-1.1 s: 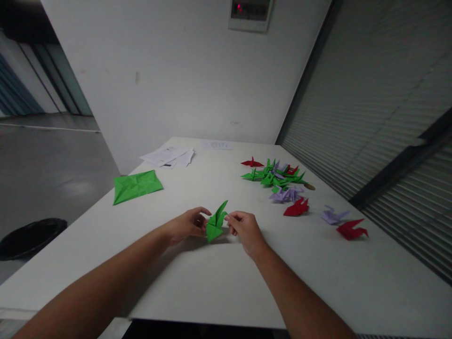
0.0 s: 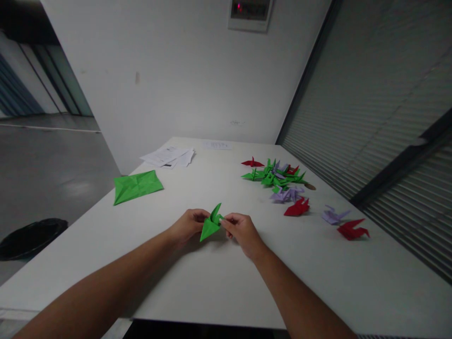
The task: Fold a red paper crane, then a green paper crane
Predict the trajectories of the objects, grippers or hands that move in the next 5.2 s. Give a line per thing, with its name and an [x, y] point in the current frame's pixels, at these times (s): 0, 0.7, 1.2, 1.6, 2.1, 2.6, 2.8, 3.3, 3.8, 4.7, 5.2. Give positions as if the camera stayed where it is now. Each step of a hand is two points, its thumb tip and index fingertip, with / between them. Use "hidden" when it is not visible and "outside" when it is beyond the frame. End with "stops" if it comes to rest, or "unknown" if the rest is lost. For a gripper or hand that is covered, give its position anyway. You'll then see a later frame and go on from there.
green paper crane: [212, 224] [212, 221] [216, 223] [216, 226] [216, 227] [217, 224] [219, 223] [287, 196] [316, 219] stops
left hand: [215, 228]/[214, 221] [217, 224]/[211, 219] [215, 226]/[212, 221] [208, 228]/[213, 225] [206, 228]/[213, 224] [207, 227]/[213, 221] [208, 227]/[213, 219] [208, 228]/[211, 226] [207, 229]/[210, 228] [205, 228]/[208, 228] [196, 218]/[200, 213]
right hand: [221, 221]/[222, 225] [225, 221]/[226, 218] [221, 229]/[218, 223] [223, 231]/[219, 225] [223, 231]/[218, 224] [222, 229]/[219, 225] [223, 227]/[221, 225] [289, 201]/[290, 198] [322, 225]/[321, 221] unknown

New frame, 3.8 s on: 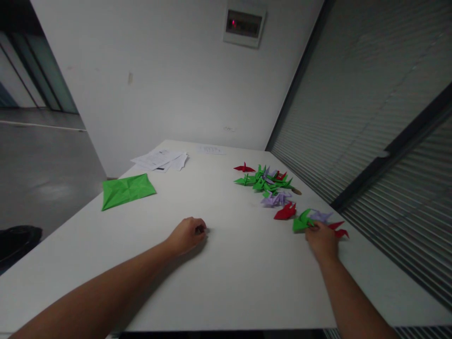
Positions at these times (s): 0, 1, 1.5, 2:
left hand: [202, 234]/[205, 233] [200, 233]/[203, 233] [192, 223]/[195, 218] [162, 203]/[160, 195]

